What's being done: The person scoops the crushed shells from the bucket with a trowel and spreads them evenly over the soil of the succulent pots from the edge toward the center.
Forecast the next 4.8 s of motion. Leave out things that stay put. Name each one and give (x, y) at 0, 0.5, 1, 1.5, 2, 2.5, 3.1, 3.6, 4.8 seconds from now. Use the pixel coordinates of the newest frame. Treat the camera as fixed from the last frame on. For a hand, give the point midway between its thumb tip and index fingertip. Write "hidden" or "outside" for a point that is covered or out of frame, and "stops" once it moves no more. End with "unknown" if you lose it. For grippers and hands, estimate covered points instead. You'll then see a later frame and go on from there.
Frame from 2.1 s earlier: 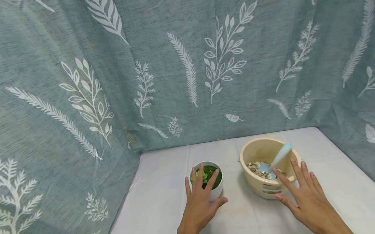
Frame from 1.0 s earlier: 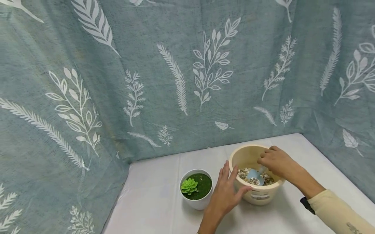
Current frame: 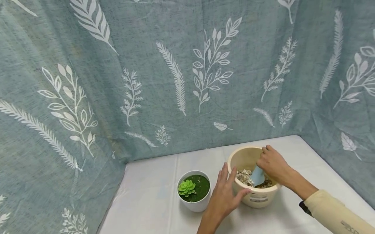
light blue plastic trowel: (259, 171) (258, 172) (263, 168) (267, 160) (240, 155) (210, 165) (200, 169) (195, 170) (255, 155)
left hand: (233, 175) (234, 176) (233, 176) (233, 176) (202, 173) (182, 182) (180, 183) (180, 183) (205, 175)
right hand: (253, 163) (256, 166) (264, 164) (268, 158) (243, 151) (211, 162) (201, 164) (196, 163) (259, 152)

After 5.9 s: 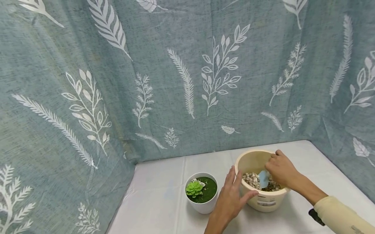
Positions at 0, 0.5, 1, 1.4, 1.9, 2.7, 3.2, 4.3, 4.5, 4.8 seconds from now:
light blue plastic trowel: (265, 175) (264, 174) (270, 171) (276, 167) (256, 164) (213, 172) (211, 171) (259, 163) (277, 165) (271, 167)
left hand: (239, 177) (239, 176) (239, 177) (238, 177) (221, 178) (187, 186) (187, 186) (203, 182) (229, 176) (242, 179)
right hand: (261, 168) (262, 169) (269, 168) (278, 164) (256, 158) (215, 168) (213, 169) (262, 160) (282, 163) (270, 161)

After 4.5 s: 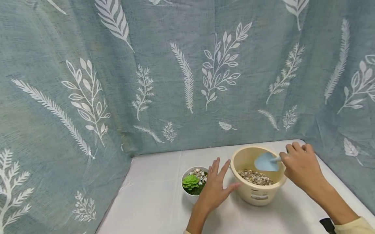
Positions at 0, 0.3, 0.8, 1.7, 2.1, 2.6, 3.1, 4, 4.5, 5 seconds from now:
light blue plastic trowel: (272, 161) (266, 162) (267, 173) (260, 174) (267, 168) (271, 167) (266, 160) (221, 162) (218, 164) (217, 163)
left hand: (226, 170) (238, 173) (237, 174) (237, 174) (237, 173) (236, 174) (228, 171) (186, 181) unknown
right hand: (277, 159) (265, 157) (258, 162) (263, 167) (271, 164) (270, 163) (268, 153) (221, 157) stops

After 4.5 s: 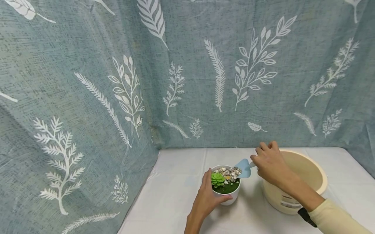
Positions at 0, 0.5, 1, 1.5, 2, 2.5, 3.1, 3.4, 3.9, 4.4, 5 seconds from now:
light blue plastic trowel: (248, 166) (247, 166) (249, 162) (271, 166) (308, 164) (295, 176) (292, 178) (297, 175) (307, 172) (293, 164) (251, 173)
right hand: (250, 161) (251, 160) (252, 157) (275, 161) (307, 157) (290, 167) (287, 173) (298, 172) (312, 169) (299, 161) (253, 167)

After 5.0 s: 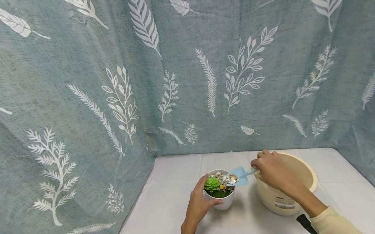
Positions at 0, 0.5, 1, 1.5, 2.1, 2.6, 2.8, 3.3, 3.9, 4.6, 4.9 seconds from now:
light blue plastic trowel: (244, 174) (237, 175) (239, 168) (264, 166) (297, 168) (288, 181) (284, 183) (287, 178) (295, 173) (260, 176) (242, 185)
left hand: (207, 183) (207, 183) (207, 184) (210, 184) (259, 177) (263, 179) (262, 179) (263, 179) (262, 179) (223, 179) (209, 182)
right hand: (247, 168) (239, 167) (242, 161) (271, 162) (295, 163) (282, 172) (277, 172) (284, 174) (298, 171) (263, 172) (245, 179)

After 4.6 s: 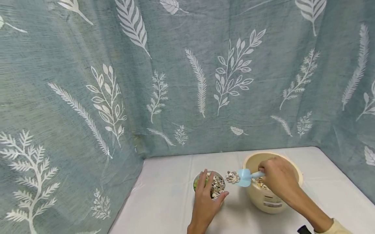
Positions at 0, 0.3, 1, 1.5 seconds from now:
light blue plastic trowel: (249, 176) (231, 185) (222, 188) (224, 191)
left hand: (213, 179) (200, 183) stops
right hand: (251, 172) (235, 179) (220, 179) (222, 177)

